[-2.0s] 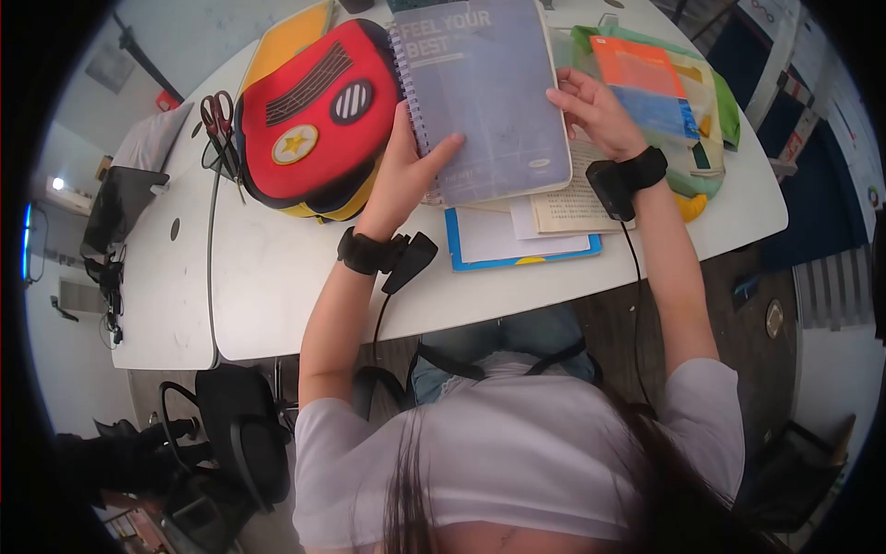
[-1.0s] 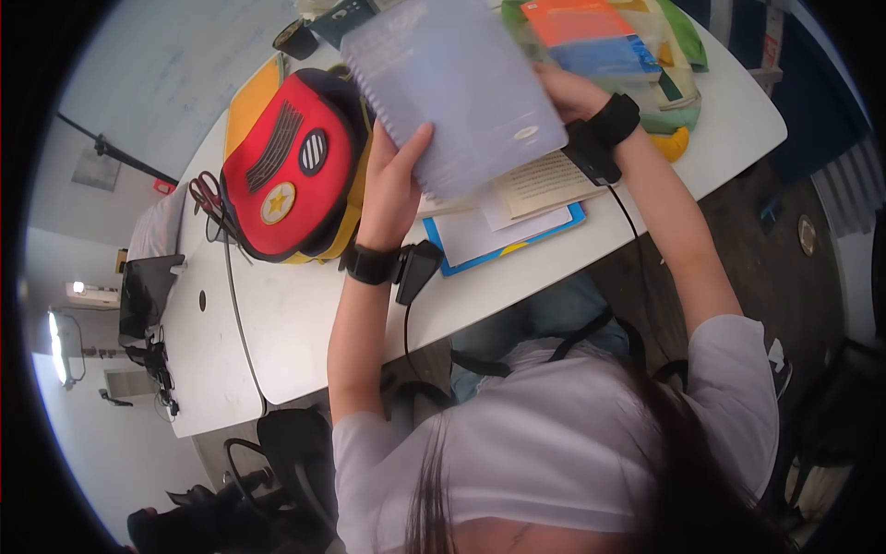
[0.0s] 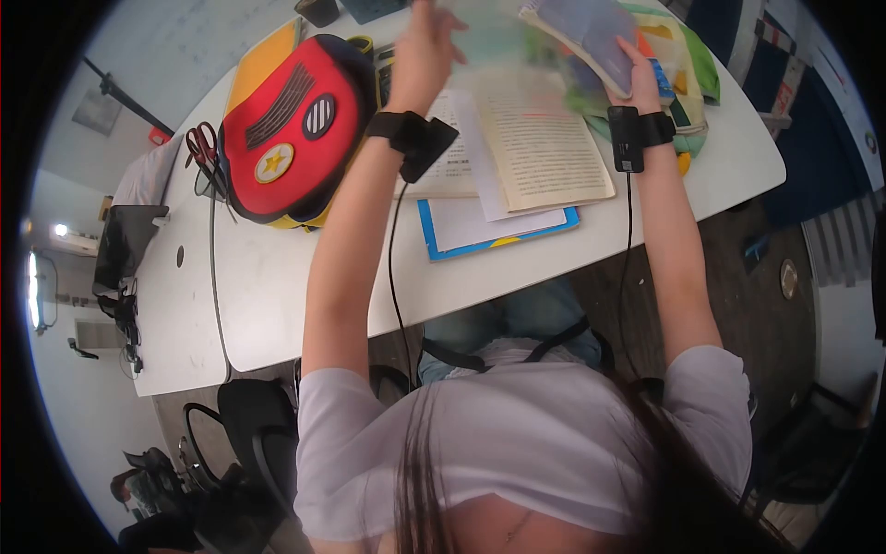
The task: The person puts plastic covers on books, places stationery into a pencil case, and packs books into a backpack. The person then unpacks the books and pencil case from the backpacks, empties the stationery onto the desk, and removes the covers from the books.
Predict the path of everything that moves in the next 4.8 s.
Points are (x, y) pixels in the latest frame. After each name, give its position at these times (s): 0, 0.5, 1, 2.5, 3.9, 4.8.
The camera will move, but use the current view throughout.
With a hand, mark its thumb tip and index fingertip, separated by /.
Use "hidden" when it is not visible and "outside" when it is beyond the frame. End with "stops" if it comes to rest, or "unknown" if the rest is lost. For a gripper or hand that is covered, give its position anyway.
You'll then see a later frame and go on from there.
purple spiral notebook: (588, 35) (575, 41) (513, 124) (482, 124) (464, 127) (479, 122)
translucent plastic book cover: (501, 66) (408, 130) (372, 153) (372, 136) (339, 112) (347, 140)
left hand: (450, 12)/(439, 14) (355, 153)/(354, 155) (356, 160)/(334, 117) (365, 114)/(358, 125) (376, 118)/(366, 124) (337, 139)/(324, 117)
right hand: (621, 36)/(611, 30) (619, 31)/(605, 28) (557, 111)/(556, 92) (484, 158)/(439, 107) (464, 185)/(440, 160) (493, 112)/(472, 85)

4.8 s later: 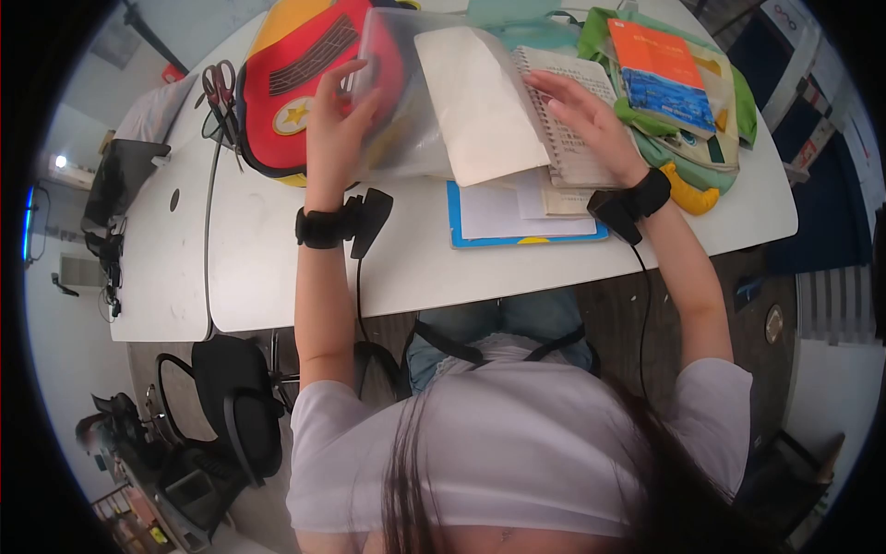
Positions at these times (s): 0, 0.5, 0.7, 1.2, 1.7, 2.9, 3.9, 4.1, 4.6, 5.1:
purple spiral notebook: (533, 114) (532, 114) (533, 113) (532, 101) (534, 96) (586, 121) (544, 110) (535, 95) (585, 80) (536, 77)
translucent plastic book cover: (404, 100) (399, 94) (398, 94) (392, 87) (386, 87) (595, 124) (544, 107) (535, 93) (582, 79) (523, 73)
left hand: (377, 98)/(366, 72) (362, 98)/(372, 75) (344, 126)/(377, 86) (409, 138)/(421, 102) (402, 125)/(450, 128) (557, 111)/(511, 83) (514, 91)/(514, 94) (495, 78)/(506, 79) (523, 68)/(480, 22) (528, 75)/(538, 44)
right hand: (552, 107)/(533, 74) (541, 177)/(515, 120) (538, 174)/(512, 120) (531, 157)/(499, 106) (508, 136)/(489, 102) (620, 96)/(605, 91) (594, 89)/(574, 83) (605, 76)/(607, 59) (624, 57)/(609, 55) (561, 62)/(539, 49)

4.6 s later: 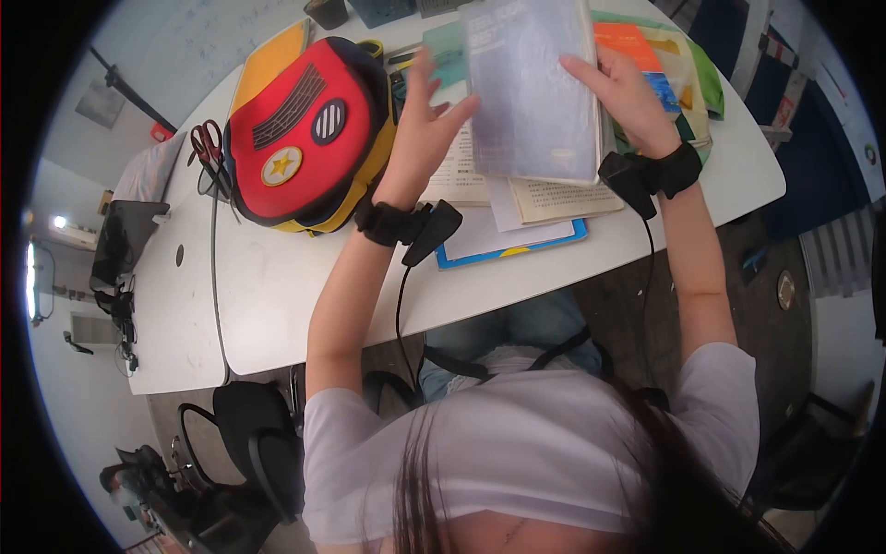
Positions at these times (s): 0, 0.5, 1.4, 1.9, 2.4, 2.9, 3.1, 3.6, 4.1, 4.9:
purple spiral notebook: (533, 90) (484, 97) (492, 119) (493, 122) (489, 105) (485, 119) (490, 120) (492, 117) (499, 124) (520, 119)
translucent plastic book cover: (530, 90) (472, 97) (548, 99) (583, 117) (591, 110) (597, 97) (604, 100) (605, 100) (593, 104) (607, 111)
left hand: (473, 91)/(430, 55) (474, 98)/(482, 66) (511, 133)/(466, 62) (494, 141)/(484, 66) (486, 151)/(524, 109) (526, 159)/(568, 135) (542, 168)/(576, 143) (553, 159)/(557, 151) (568, 168)/(577, 153) (571, 163)/(554, 109)
right hand: (563, 59)/(552, 60) (500, 79)/(486, 70) (550, 86)/(543, 102) (640, 93)/(643, 68) (571, 147)/(577, 136) (578, 145)/(588, 138) (586, 188)/(593, 171) (599, 182)/(605, 176) (596, 176)/(598, 164) (639, 99)/(629, 89)

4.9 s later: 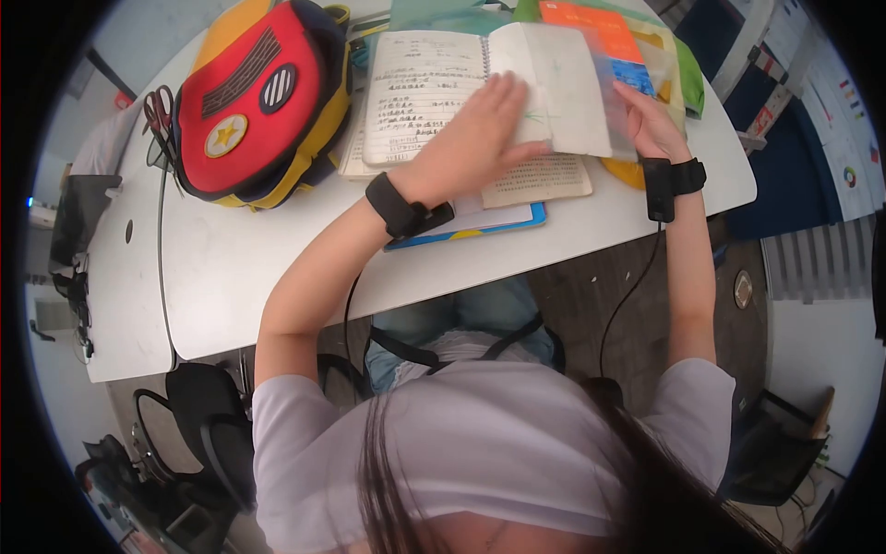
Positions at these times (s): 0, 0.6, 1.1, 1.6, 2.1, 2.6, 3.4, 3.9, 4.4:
purple spiral notebook: (485, 94) (429, 99) (438, 92) (554, 72) (480, 45) (475, 44) (436, 37) (256, 78) (262, 75)
translucent plastic book cover: (581, 94) (477, 87) (438, 88) (550, 72) (483, 41) (478, 41) (436, 37) (256, 76) (262, 72)
left hand: (536, 144)/(524, 85) (371, 84)/(363, 79) (391, 99)/(370, 52) (495, 91)/(498, 52) (426, 36)/(417, 6) (421, 61)/(423, 49) (427, 112)/(418, 85) (238, 105)/(218, 87) (283, 96)/(261, 62)
right hand: (617, 86)/(607, 76) (523, 58)/(477, 35) (469, 98)/(469, 72) (568, 35)/(555, 40) (537, 33)/(527, 9) (511, 52)/(504, 21) (499, 95)/(495, 109) (619, 63)/(642, 64) (638, 46)/(631, 48)

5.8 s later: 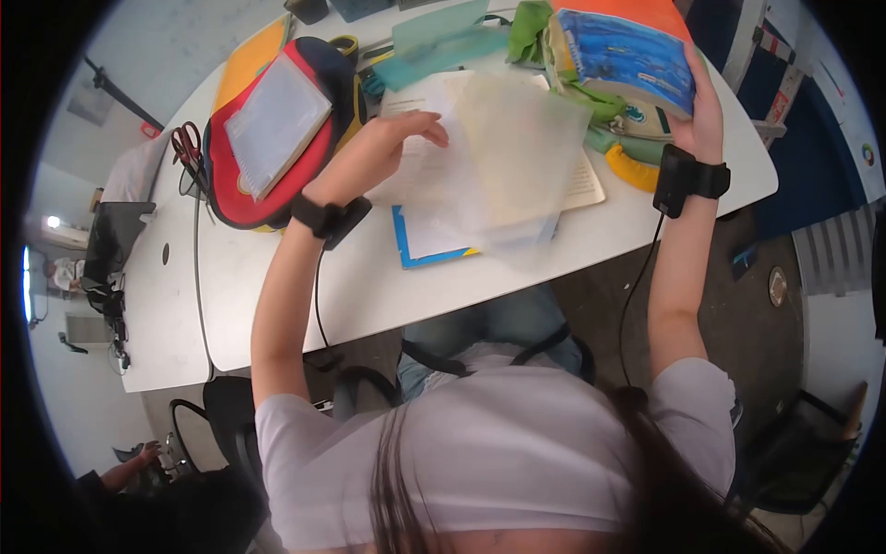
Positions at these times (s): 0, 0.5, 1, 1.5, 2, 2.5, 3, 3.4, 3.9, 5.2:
orange and blue book: (626, 48) (586, 53) (592, 66) (557, 108) (519, 72) (486, 77) (499, 88) (534, 74) (573, 91) (560, 94)
translucent plastic book cover: (501, 166) (512, 165) (491, 147) (436, 135) (398, 102) (366, 94) (368, 112) (381, 104) (417, 116) (428, 116)
left hand: (404, 141)/(439, 130) (489, 230)/(517, 201) (416, 121)/(450, 133) (325, 144)/(343, 115) (372, 140)/(366, 120) (399, 126)/(412, 110) (411, 124)/(445, 114) (388, 145)/(399, 123) (391, 163)/(367, 129) (441, 121)/(433, 124)
right hand: (690, 54)/(670, 41) (642, 56)/(625, 50) (649, 63)/(624, 51) (616, 96)/(598, 89) (582, 54)/(567, 52) (547, 59)/(532, 61) (563, 72)/(545, 76) (617, 61)/(596, 48) (632, 79)/(620, 77) (610, 86)/(611, 58)

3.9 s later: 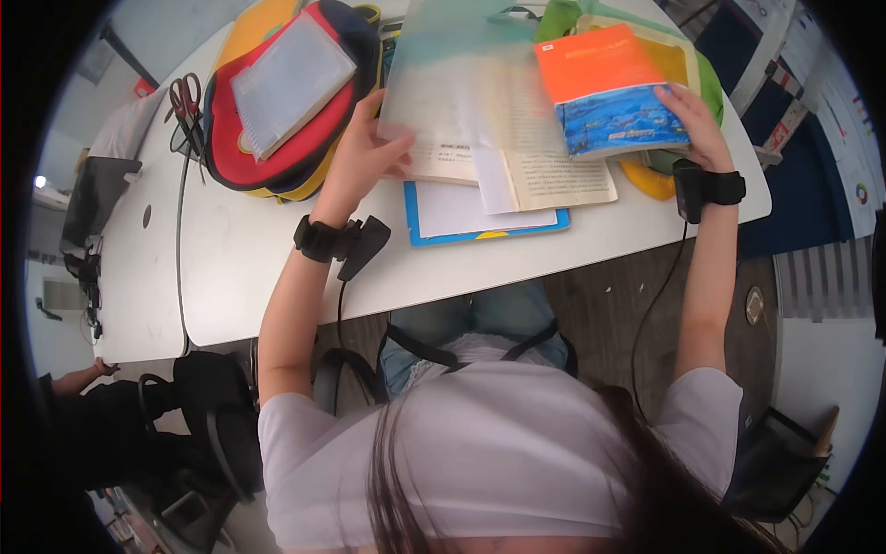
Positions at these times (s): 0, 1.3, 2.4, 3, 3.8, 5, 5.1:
orange and blue book: (609, 91) (594, 94) (531, 78) (538, 77) (545, 77) stops
translucent plastic book cover: (464, 86) (476, 91) (430, 78) (430, 78) (438, 69) (459, 71) (459, 63)
left hand: (414, 134)/(389, 98) (466, 101)/(456, 103) (477, 85)/(467, 96) (469, 95)/(463, 104) (477, 123)/(474, 116) (442, 59)/(474, 62) (438, 44)/(478, 47)
right hand: (659, 91)/(645, 87) (635, 93)/(638, 67) (535, 112)/(495, 84) (536, 112)/(511, 95) (516, 123)/(509, 111) (534, 80)/(537, 56) (533, 79)/(536, 57)

